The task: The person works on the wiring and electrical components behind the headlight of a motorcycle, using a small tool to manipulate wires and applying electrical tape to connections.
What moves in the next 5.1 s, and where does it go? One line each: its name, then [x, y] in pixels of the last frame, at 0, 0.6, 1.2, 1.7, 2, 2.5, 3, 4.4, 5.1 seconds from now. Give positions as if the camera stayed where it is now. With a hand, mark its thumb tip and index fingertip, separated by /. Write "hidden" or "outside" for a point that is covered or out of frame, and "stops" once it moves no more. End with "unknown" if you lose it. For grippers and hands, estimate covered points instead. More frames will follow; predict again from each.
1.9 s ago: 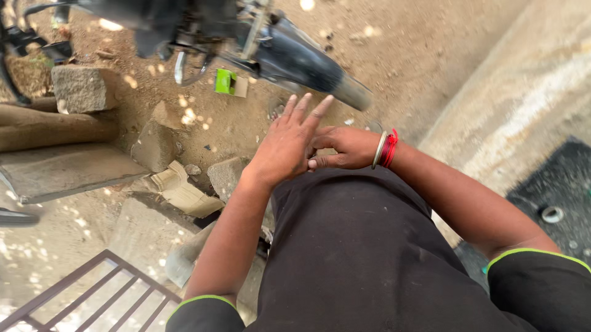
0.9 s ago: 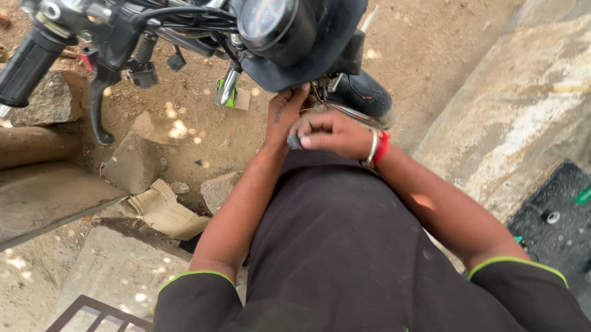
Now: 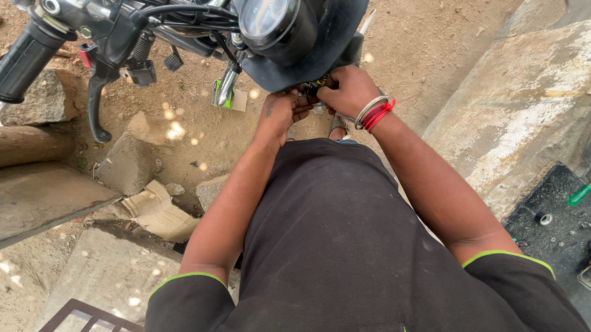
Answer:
left hand: [296, 89]/[305, 89] [310, 94]/[319, 99] [317, 87]/[318, 94] [313, 87]/[314, 93] [308, 91]/[315, 88] [308, 95]/[298, 87] [310, 92]/[308, 90] [312, 83]/[311, 94] [301, 95]/[301, 90]
right hand: [321, 91]/[331, 95] [325, 94]/[332, 92] [325, 93]/[331, 100] [329, 90]/[332, 97] [314, 79]/[318, 84] [305, 82]/[314, 85] [328, 98]/[324, 96] [322, 89]/[327, 101] [300, 83]/[306, 67]

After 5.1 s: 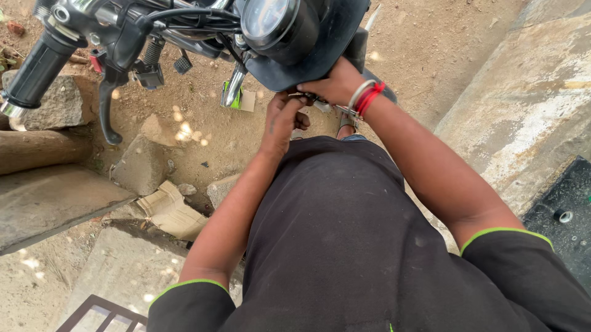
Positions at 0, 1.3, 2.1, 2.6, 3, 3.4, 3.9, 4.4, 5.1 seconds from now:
left hand: [301, 99]/[302, 94] [305, 91]/[306, 93] [302, 85]/[308, 96] [307, 85]/[309, 89] [308, 106]/[298, 94] [294, 99]/[302, 100] [309, 92]/[311, 97] stops
right hand: [299, 88]/[305, 71] [322, 99]/[322, 89] [310, 100]/[326, 99] [311, 105]/[323, 105] [296, 105]/[308, 102] [316, 103]/[317, 81] [327, 97]/[327, 71] [326, 93]/[321, 91] [314, 103]/[327, 101]

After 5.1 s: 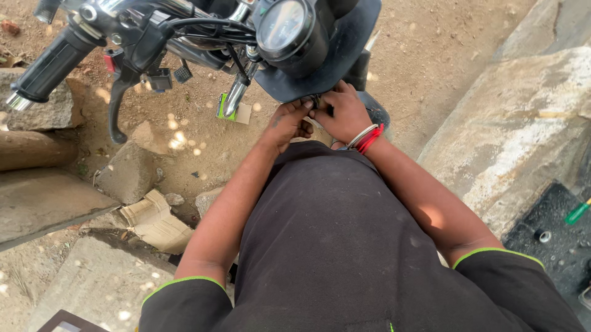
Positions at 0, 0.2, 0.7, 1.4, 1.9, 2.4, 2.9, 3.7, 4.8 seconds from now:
left hand: [310, 102]/[314, 107] [309, 101]/[314, 104] [312, 110]/[316, 103] [310, 94]/[309, 101] [307, 95]/[308, 106] [311, 102]/[312, 107] [312, 100]/[310, 104] [304, 94]/[304, 100] [312, 102]/[307, 97]
right hand: [314, 114]/[327, 114] [313, 113]/[323, 116] [311, 101]/[319, 100] [329, 104]/[331, 97] [328, 109]/[325, 102] [314, 102]/[326, 106] [322, 100]/[327, 103] [318, 108]/[325, 92] [324, 104]/[327, 93]

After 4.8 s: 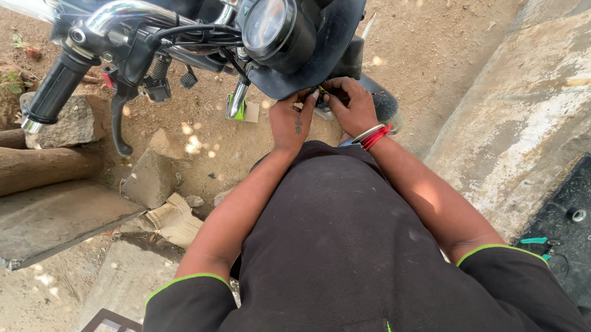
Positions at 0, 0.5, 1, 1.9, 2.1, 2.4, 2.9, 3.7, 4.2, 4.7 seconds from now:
teal-handled wire stripper pliers: [542, 245] [542, 245] [542, 245] [542, 245] hidden hidden hidden hidden [574, 233] [555, 212]
bundle of motorcycle wires: [321, 92] [317, 93] [319, 93] [317, 90] [318, 88] [337, 77] [326, 74] [326, 90] [382, 87] [354, 94]
left hand: [314, 95]/[309, 90] [306, 85]/[310, 96] [312, 90]/[307, 91] [314, 106]/[303, 100] [310, 102]/[305, 100] [348, 90]/[343, 70] [343, 87]/[340, 80] [331, 110]/[329, 91] [386, 107]/[377, 96] [344, 115]/[345, 104]
right hand: [327, 96]/[329, 84] [324, 97]/[326, 86] [324, 100]/[329, 87] [374, 85]/[373, 82] [383, 83]/[384, 84] [367, 86]/[367, 83] [337, 60]/[328, 58] [430, 107]/[430, 106] [508, 223]/[533, 250] [499, 197]/[516, 212]

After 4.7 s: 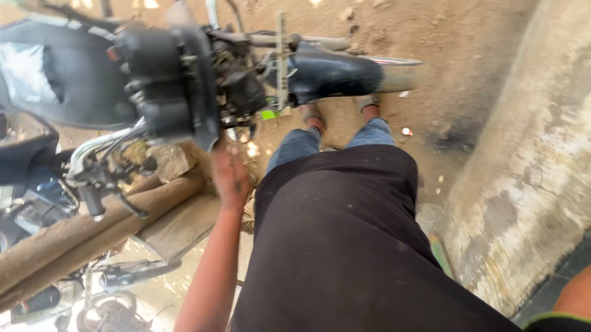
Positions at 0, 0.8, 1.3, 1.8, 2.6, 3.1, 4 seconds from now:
teal-handled wire stripper pliers: [494, 187] [147, 239] [155, 233] [174, 218] [211, 195] [209, 197] [217, 192]
bundle of motorcycle wires: [238, 129] [231, 139] [236, 139] [240, 136] [232, 149] [236, 146] [234, 144]
left hand: [233, 156]/[231, 146] [225, 145]/[220, 137] [237, 149]/[229, 145] [240, 149]/[230, 148] [242, 166]/[223, 145] [240, 163]/[230, 148] [245, 160]/[231, 145]
right hand: [545, 120]/outside [244, 212]/[245, 175] [227, 189]/[243, 154] [242, 188]/[250, 149] [257, 176]/[269, 150] [257, 175]/[267, 143] [260, 174]/[264, 152]

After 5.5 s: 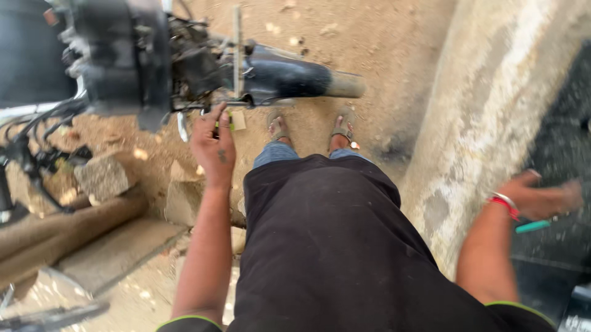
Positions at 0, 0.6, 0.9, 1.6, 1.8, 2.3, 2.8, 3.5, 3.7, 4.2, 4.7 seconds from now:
bundle of motorcycle wires: [201, 103] [189, 112] [201, 112] [213, 108] [215, 105] [215, 107] [211, 106] [206, 101] [208, 103] [216, 101] [207, 109]
left hand: [225, 115]/[223, 104] [194, 127]/[189, 121] [190, 115]/[196, 110] [198, 108]/[195, 103] [200, 106]/[197, 102] [205, 103]/[204, 107] [200, 107]/[200, 105] [202, 107]/[202, 106] stops
right hand: [546, 170]/outside [203, 117]/[197, 109] [203, 110]/[202, 104] [208, 92]/[209, 84] [211, 90]/[210, 82] [206, 91]/[205, 84] [207, 98]/[203, 88] [208, 86]/[205, 82] [206, 92]/[203, 91] [212, 90]/[212, 83] [201, 99]/[194, 94]

